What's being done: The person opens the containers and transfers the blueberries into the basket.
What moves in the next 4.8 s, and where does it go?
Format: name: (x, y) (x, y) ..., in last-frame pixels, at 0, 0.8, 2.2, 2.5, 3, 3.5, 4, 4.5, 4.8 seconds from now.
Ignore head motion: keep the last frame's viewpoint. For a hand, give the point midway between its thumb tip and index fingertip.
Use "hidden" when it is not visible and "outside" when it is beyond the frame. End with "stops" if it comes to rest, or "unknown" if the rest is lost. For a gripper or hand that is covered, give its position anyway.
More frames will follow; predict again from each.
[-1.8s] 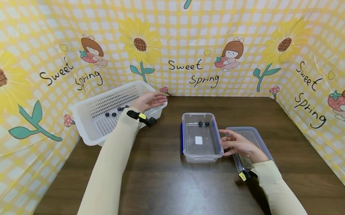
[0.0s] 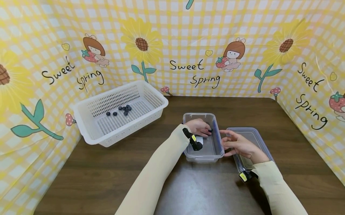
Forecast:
dark blueberry: (210, 130) (210, 126) (165, 94) (144, 94) (124, 97) (124, 101) (124, 105) stops
left hand: (205, 130) (205, 124) (158, 94) (139, 94) (120, 97) (119, 97) (153, 88) (185, 101) (195, 114)

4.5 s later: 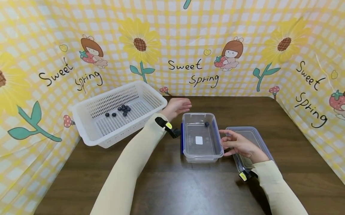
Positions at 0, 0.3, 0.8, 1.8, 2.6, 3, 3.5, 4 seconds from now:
dark blueberry: (206, 124) (206, 124) (206, 125) hidden hidden hidden (208, 139) (193, 116)
left hand: (183, 101) (194, 113) (201, 123) (206, 139) (208, 156) (208, 155) (202, 138) (186, 116)

